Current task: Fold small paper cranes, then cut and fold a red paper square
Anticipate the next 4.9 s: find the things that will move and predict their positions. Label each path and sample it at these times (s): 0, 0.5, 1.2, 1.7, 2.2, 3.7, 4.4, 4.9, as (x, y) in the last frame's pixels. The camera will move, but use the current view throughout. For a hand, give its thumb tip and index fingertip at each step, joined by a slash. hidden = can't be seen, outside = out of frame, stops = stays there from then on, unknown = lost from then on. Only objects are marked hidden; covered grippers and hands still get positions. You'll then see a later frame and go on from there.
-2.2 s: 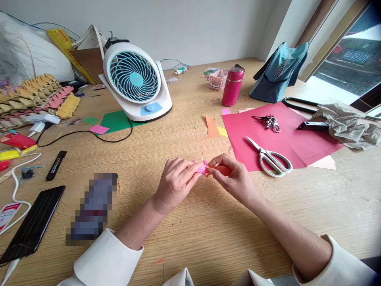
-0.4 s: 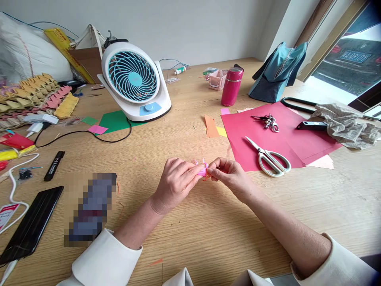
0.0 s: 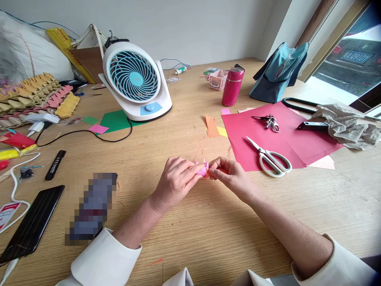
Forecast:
right hand: (206, 169)/(212, 173) (207, 169)/(211, 174) (207, 171)/(211, 174) (209, 167)/(212, 170) (208, 173)/(208, 169) (207, 175)/(204, 166) (207, 174)/(205, 171) (207, 174)/(205, 171)

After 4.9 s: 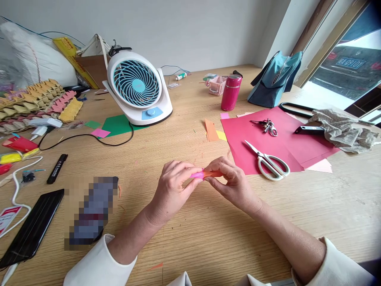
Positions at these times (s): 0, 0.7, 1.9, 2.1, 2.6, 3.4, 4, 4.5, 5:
pink and orange folded paper piece: (204, 175) (204, 176) (202, 174) (202, 175) (202, 176) (202, 176) (203, 174) (172, 143) (176, 142)
left hand: (199, 177)/(202, 174) (199, 177)/(203, 176) (198, 176)/(201, 173) (198, 177)/(199, 175) (198, 177)/(200, 175) (197, 176)/(198, 177) (195, 174)/(196, 176) (171, 144)/(171, 143) (168, 145)/(172, 139)
right hand: (207, 177)/(205, 174) (207, 178)/(204, 177) (207, 178)/(199, 171) (206, 179)/(201, 172) (206, 179)/(201, 172) (206, 181)/(200, 173) (206, 179)/(204, 163) (204, 184)/(199, 172) (200, 192)/(194, 182)

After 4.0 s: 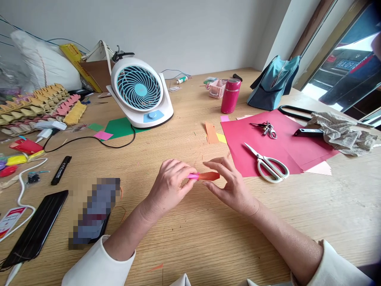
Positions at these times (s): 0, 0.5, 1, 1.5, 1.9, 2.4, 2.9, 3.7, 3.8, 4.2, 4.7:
pink and orange folded paper piece: (203, 176) (173, 145) (176, 144) stops
red paper sheet: (260, 145) (260, 145) (260, 145) (260, 145) (260, 145) (260, 145) (260, 145) (256, 146) (256, 146) (258, 148) (261, 198)
white-handled scissors: (266, 164) (266, 164) (266, 164) (266, 164) (266, 164) (266, 164) (263, 158) (263, 144) (264, 141) (272, 134) (283, 131)
left hand: (195, 176)/(196, 178) (172, 146)/(172, 145) (169, 148)/(173, 142) (195, 181)/(200, 179) (191, 185)/(198, 183) (193, 181)/(197, 179) (194, 180)/(198, 180) (234, 132)/(229, 127) (233, 127)/(227, 121) (234, 118)/(230, 117) (209, 169)/(209, 165)
right hand: (206, 180)/(204, 165) (204, 186)/(199, 174) (200, 194)/(194, 183) (198, 199)/(192, 195) (196, 196)/(190, 194) (199, 192)/(193, 189) (262, 164)/(261, 157) (267, 147)/(267, 145) (268, 143)/(266, 141) (275, 139)/(275, 136) (277, 138)/(276, 134)

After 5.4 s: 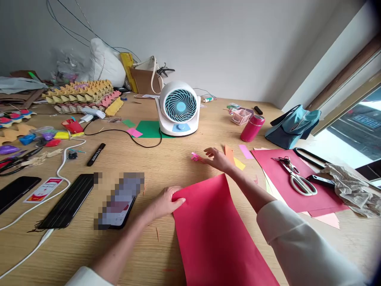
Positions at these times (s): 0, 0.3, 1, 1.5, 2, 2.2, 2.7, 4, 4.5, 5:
pink and orange folded paper piece: (197, 157) (197, 156) (198, 146) (201, 148) stops
red paper sheet: (219, 234) (203, 219) (203, 208) (212, 222) (217, 219) (214, 212) (214, 190) (213, 185) (218, 186) (220, 181)
left hand: (186, 199)/(188, 199) (181, 201)/(186, 202) (181, 201)/(186, 200) (186, 191)/(188, 184) (200, 179)/(196, 179) (198, 181)/(194, 182) (194, 176)/(190, 178) (193, 188)/(190, 182) (191, 177)/(192, 174) (186, 170)/(188, 178)
right hand: (203, 160)/(204, 154) (195, 160)/(197, 156) (196, 149)/(197, 145) (235, 173)/(229, 171) (236, 185)/(234, 184) (237, 184)/(235, 186) (234, 186)/(234, 190) (231, 201)/(226, 202) (231, 198)/(240, 209) (228, 197)/(242, 204)

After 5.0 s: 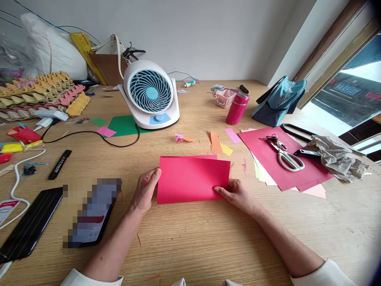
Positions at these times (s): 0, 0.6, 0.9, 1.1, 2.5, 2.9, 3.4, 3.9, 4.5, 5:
red paper sheet: (193, 180) (197, 184) (201, 190) (202, 190) (205, 189) (206, 191) (205, 193) (206, 193) (205, 192) (205, 196)
left hand: (161, 169)/(168, 176) (174, 177)/(175, 177) (177, 179)/(178, 179) (179, 179)/(177, 182) (179, 179)/(175, 181) (180, 179)/(176, 182) (176, 177)/(170, 187) (176, 178)/(172, 187) (177, 178)/(173, 184) (179, 181)/(175, 187)
right hand: (214, 188)/(229, 194) (229, 175)/(228, 176) (230, 175)/(225, 173) (230, 174)/(226, 173) (233, 173)/(230, 175) (231, 174)/(231, 175) (229, 175)/(229, 175) (228, 175)/(229, 178) (231, 172)/(233, 181) (227, 176)/(230, 181)

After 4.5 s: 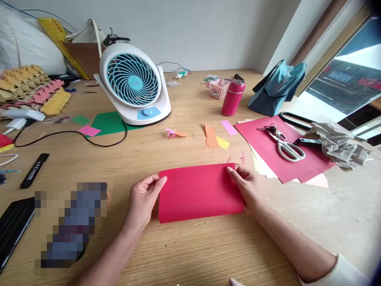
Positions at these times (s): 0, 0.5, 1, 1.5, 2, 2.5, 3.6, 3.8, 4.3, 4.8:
red paper sheet: (199, 191) (200, 196) (200, 203) (201, 202) (205, 201) (203, 202) (200, 203) stops
left hand: (167, 179)/(163, 185) (170, 181)/(166, 188) (168, 188)/(165, 184) (167, 187)/(172, 182) (196, 198)/(194, 196) (203, 204)/(201, 192) (210, 220)/(202, 192) (197, 196)/(199, 195) (200, 202)/(202, 184) (205, 211)/(204, 185)
right hand: (228, 168)/(230, 177) (223, 171)/(228, 177) (222, 177)/(228, 182) (221, 177)/(224, 172) (222, 176)/(217, 181) unknown

